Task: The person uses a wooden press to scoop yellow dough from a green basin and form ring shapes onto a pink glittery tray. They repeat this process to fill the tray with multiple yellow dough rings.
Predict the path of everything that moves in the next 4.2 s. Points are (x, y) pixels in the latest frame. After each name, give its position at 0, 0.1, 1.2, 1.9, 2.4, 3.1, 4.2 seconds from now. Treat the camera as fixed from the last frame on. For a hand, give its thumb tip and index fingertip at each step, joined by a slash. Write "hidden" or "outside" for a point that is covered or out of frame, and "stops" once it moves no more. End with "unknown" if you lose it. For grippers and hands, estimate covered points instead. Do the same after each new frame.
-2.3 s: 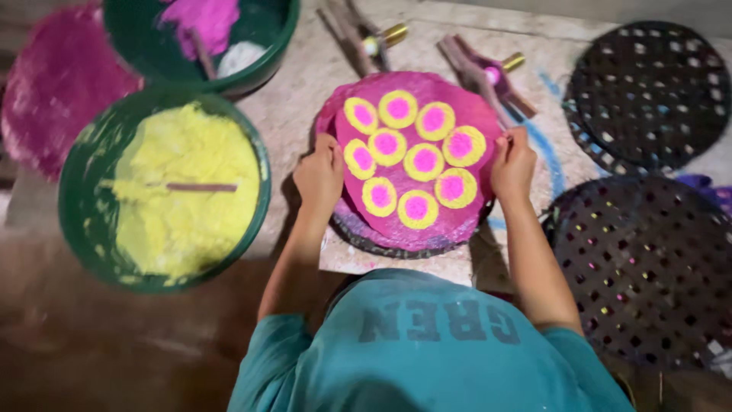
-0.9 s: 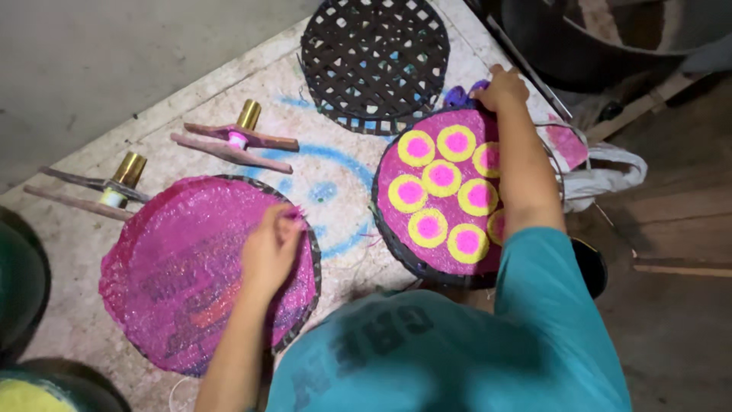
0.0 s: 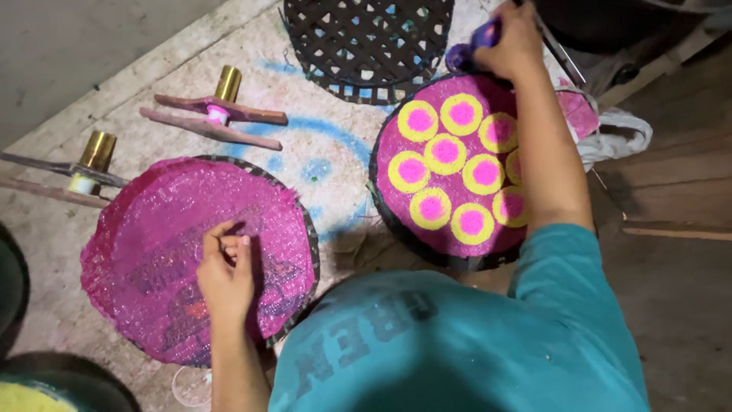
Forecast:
wooden press with brass barrel for yellow dough: (86, 174) (86, 174) (86, 174) (86, 174) (86, 174) (86, 174) (100, 120)
wooden press with brass barrel for pink dough: (217, 113) (217, 113) (217, 113) (217, 113) (217, 113) (186, 106) (50, 293)
thin white ring mold: (192, 385) (192, 385) (192, 385) (192, 385) (192, 385) (192, 385) (161, 306)
small purple cup: (488, 34) (461, 57) hidden (434, 68) stops
left hand: (243, 238)/(231, 224) (246, 238)/(234, 224) (249, 249)/(237, 236) (289, 241)/(281, 223) (164, 329)/(139, 326) (180, 370)/(167, 374) (136, 307)/(128, 309)
right hand: (480, 52)/(498, 16) (457, 81)/(463, 50) unknown

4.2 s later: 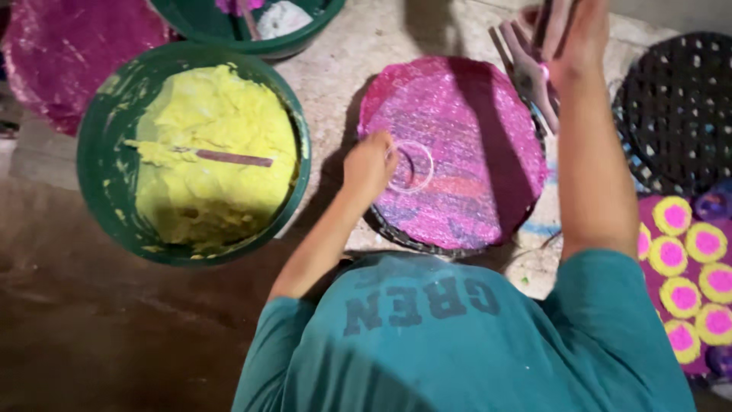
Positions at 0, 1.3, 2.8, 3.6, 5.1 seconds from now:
wooden press with brass barrel for yellow dough: (555, 25) (427, 160) (550, 132) (494, 192) (129, 54)
thin white ring mold: (409, 167) (414, 185) (413, 180) (402, 127) (402, 127)
left hand: (393, 151)/(388, 147) (336, 114)/(361, 122) (421, 207)/(401, 149) (478, 120)/(501, 79) unknown
right hand: (544, 7)/(537, 13) (462, 168)/(480, 196) (594, 162)/(540, 173) (501, 219)/(485, 256) (150, 50)/(192, 40)

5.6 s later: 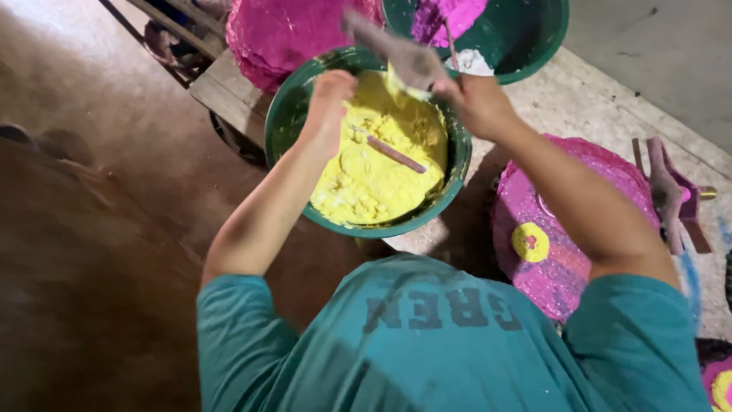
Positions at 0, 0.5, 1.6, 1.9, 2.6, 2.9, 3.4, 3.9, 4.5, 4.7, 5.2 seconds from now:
wooden press with brass barrel for yellow dough: (412, 66) (448, 266) (384, 210) (387, 210) (316, 185) (301, 212) (342, 219) (328, 238) (283, 244) (266, 239) (280, 230)
wooden dough spatula: (391, 152) (391, 152) (391, 152) (391, 152) (391, 152) (391, 152) hidden hidden (424, 177) (414, 207) (384, 227)
left hand: (353, 77)/(342, 69) (427, 225)/(438, 191) (394, 242)/(399, 232) (397, 243)/(404, 231) (346, 206)/(343, 182) (339, 205)/(310, 177) (328, 170)/(315, 152) (325, 192)/(304, 169) (280, 197)/(253, 182) (282, 199)/(253, 184) (295, 198)/(263, 181)
right hand: (434, 87)/(456, 97) (493, 290)/(489, 244) (509, 226)/(508, 232) (497, 224)/(481, 245) (520, 119)/(517, 109) (496, 171)/(494, 162) (478, 148)/(479, 138) (373, 171)/(380, 150) (431, 193)/(430, 189) (425, 220)/(413, 206) (411, 258)/(385, 230)

